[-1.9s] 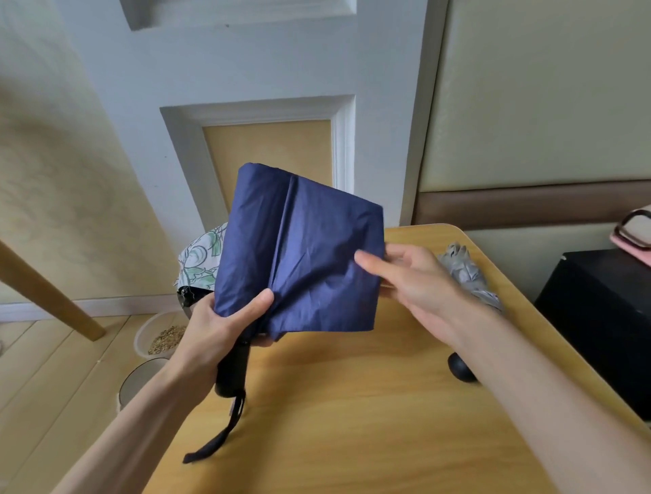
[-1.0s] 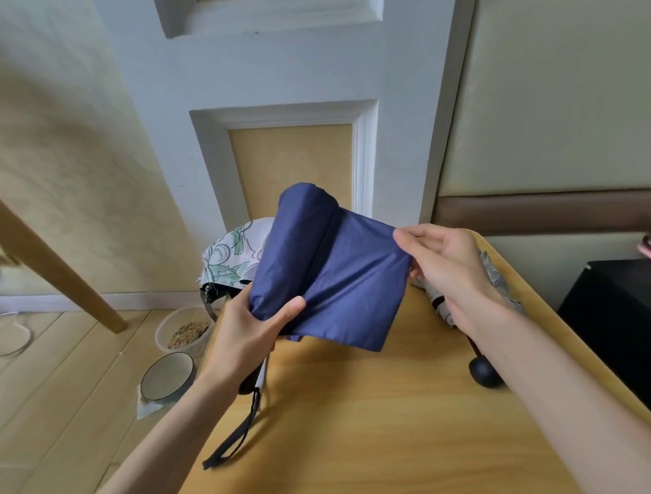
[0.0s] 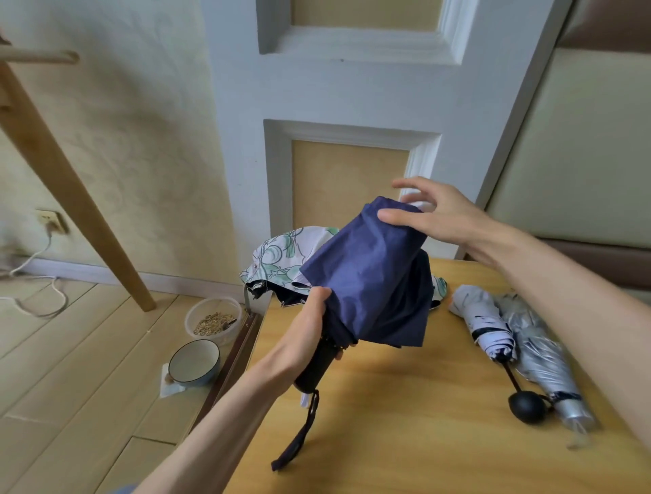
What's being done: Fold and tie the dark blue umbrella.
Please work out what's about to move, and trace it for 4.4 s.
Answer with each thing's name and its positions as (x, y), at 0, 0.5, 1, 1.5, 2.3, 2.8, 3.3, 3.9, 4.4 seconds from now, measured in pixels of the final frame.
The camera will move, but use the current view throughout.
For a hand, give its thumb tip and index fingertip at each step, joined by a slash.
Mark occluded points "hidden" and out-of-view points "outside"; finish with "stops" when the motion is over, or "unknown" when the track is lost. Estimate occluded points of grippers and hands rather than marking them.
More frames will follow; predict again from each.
dark blue folding umbrella: (356, 290) (366, 292) (383, 288) (363, 291) (360, 301) (347, 292) (346, 290) (352, 294) (352, 296)
left hand: (323, 294)/(331, 303) (333, 292)/(338, 300) (389, 330)/(364, 258) (367, 328)/(352, 321) (373, 331)/(336, 330) (359, 317)/(324, 319) (362, 316)/(326, 317) (367, 322)/(334, 321) (367, 328)/(336, 328)
right hand: (379, 215)/(384, 188) (380, 213)/(390, 222) (385, 208)/(395, 218) (383, 195)/(385, 200) (438, 284)/(430, 257) (444, 291)/(443, 292) (467, 273)/(466, 267) (458, 284)/(464, 275) (454, 288)/(450, 265)

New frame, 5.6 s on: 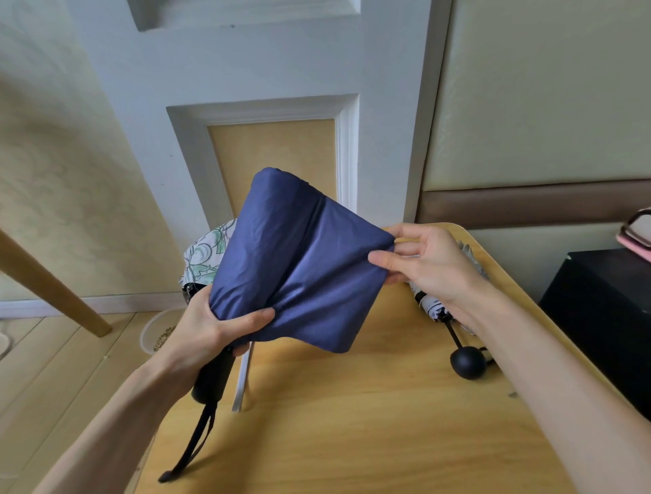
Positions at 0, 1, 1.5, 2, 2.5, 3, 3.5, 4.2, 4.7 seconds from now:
dark blue folding umbrella: (254, 277) (241, 274) (266, 281) (273, 281) (270, 285) (301, 299) (281, 286) (286, 291) (298, 275)
left hand: (276, 317)/(239, 308) (264, 289)/(247, 289) (286, 309)/(257, 312) (292, 314)/(264, 312) (292, 303)/(269, 301) (338, 352)/(308, 308) (270, 316)/(280, 335) (263, 290)/(283, 350) (251, 274)/(186, 223)
right hand: (372, 257)/(373, 246) (349, 271)/(348, 262) (384, 235)/(380, 230) (398, 217)/(391, 230) (384, 227)/(375, 225) (305, 223)/(307, 222) (308, 199)/(311, 177) (305, 208)/(306, 206) (318, 187)/(346, 207)

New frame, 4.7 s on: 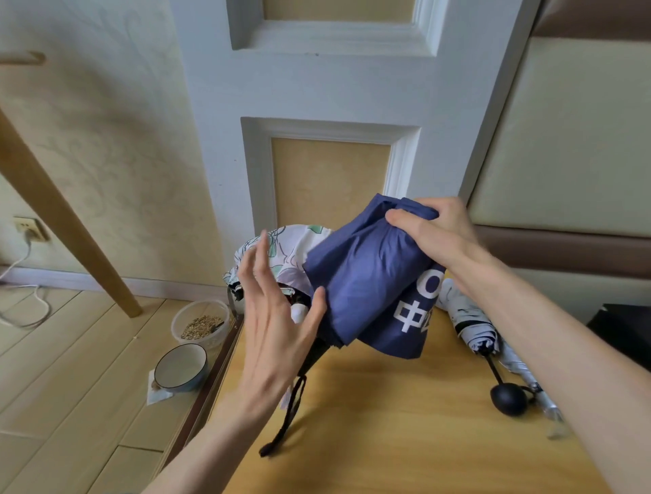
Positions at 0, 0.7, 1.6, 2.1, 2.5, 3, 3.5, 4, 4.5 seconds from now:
dark blue folding umbrella: (356, 290) (346, 299) (327, 298) (327, 302) (334, 304) (319, 299) (318, 274) (316, 284) (302, 304)
left hand: (319, 283)/(270, 230) (336, 335)/(329, 293) (340, 328)/(325, 319) (345, 330)/(321, 322) (354, 333)/(325, 325) (336, 315)/(319, 314) (305, 261)/(335, 265) (320, 262)/(325, 260) (320, 279)/(314, 277)
right hand: (388, 212)/(409, 234) (368, 211)/(380, 234) (397, 216)/(383, 230) (414, 274)/(410, 255) (427, 285)/(420, 287) (433, 260)/(439, 250) (328, 343)/(345, 294) (354, 331)/(353, 306) (339, 347)/(344, 308)

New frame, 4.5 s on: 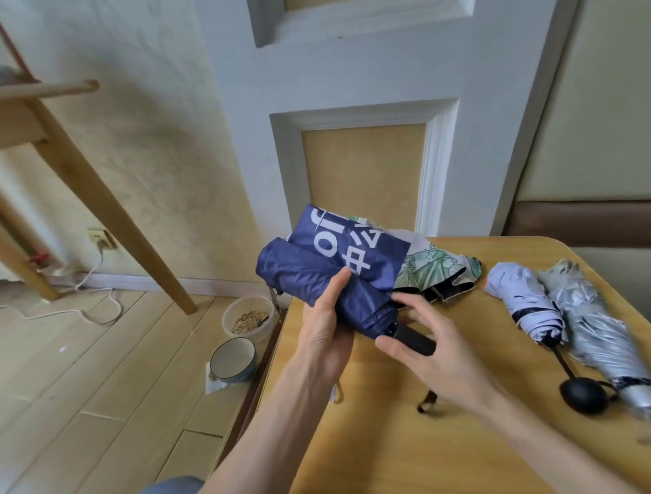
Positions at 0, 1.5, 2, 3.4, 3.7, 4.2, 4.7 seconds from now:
dark blue folding umbrella: (341, 295) (338, 291) (339, 291) (371, 322) (366, 318) (371, 311) (402, 311)
left hand: (358, 270)/(352, 268) (346, 262)/(343, 259) (346, 264)/(349, 263) (406, 331)/(404, 309) (393, 315)/(390, 303) (396, 293)/(382, 276) (432, 310)/(421, 272)
right hand: (381, 338)/(385, 298) (389, 326)/(377, 317) (389, 325)/(387, 348) (417, 282)/(398, 298) (419, 279)/(425, 295) (394, 281)/(398, 294) (422, 270)/(417, 281)

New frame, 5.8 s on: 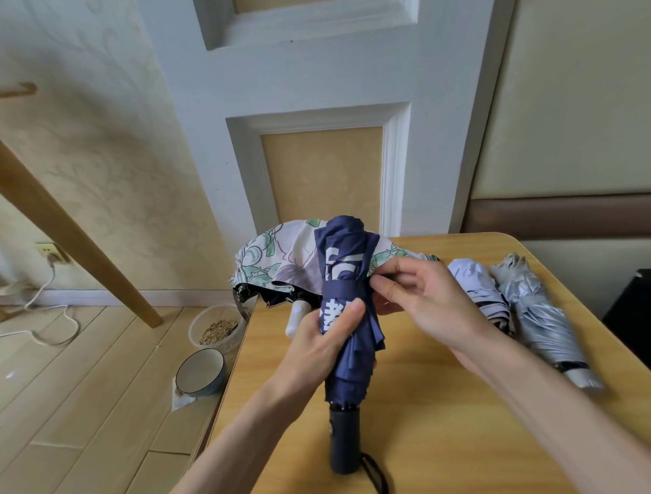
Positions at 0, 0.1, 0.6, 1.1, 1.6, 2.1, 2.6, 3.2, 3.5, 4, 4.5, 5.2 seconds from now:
dark blue folding umbrella: (348, 331) (335, 319) (326, 310) (336, 311) (338, 310) (337, 309) (345, 317) (329, 326) (324, 333) (315, 334) (326, 334) (327, 335)
left hand: (365, 298)/(377, 323) (348, 287)/(357, 313) (340, 296)/(342, 304) (357, 298)/(355, 281) (352, 298)/(350, 279) (347, 297)/(348, 277) (358, 299)/(366, 301) (357, 306)/(354, 324) (358, 317)/(343, 347) (356, 324)/(336, 331) (361, 341)/(343, 325) (346, 343)/(322, 313)
right hand: (374, 280)/(371, 285) (378, 279)/(375, 287) (356, 275)/(364, 286) (357, 282)/(363, 290) (364, 279)/(365, 285) (355, 274)/(354, 279) (361, 277)/(360, 280) (360, 262)/(370, 237) (373, 253)/(381, 255) (367, 275)/(366, 252) (372, 269)/(379, 264) (373, 276)/(378, 276)

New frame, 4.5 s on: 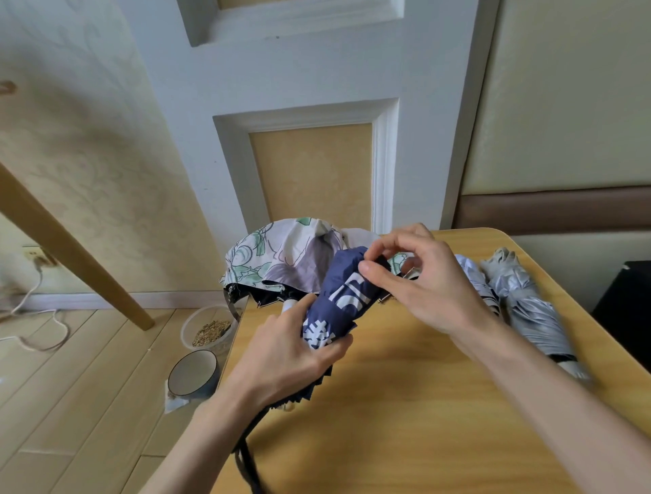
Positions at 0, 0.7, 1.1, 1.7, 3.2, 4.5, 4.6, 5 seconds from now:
dark blue folding umbrella: (315, 333) (317, 333) (323, 326) (314, 322) (316, 332) (316, 320) (317, 320) (311, 320)
left hand: (351, 339)/(332, 323) (336, 342)/(312, 311) (333, 349)/(319, 295) (346, 335)/(320, 309) (333, 348)/(321, 310) (331, 340)/(310, 314) (333, 341)/(310, 317) (328, 340)/(307, 314)
right hand: (360, 266)/(367, 261) (361, 273)/(366, 273) (368, 265)/(362, 255) (370, 255)/(365, 264) (380, 322)/(381, 295) (381, 269)/(381, 272) (383, 267)/(380, 271) (392, 243)/(380, 246)

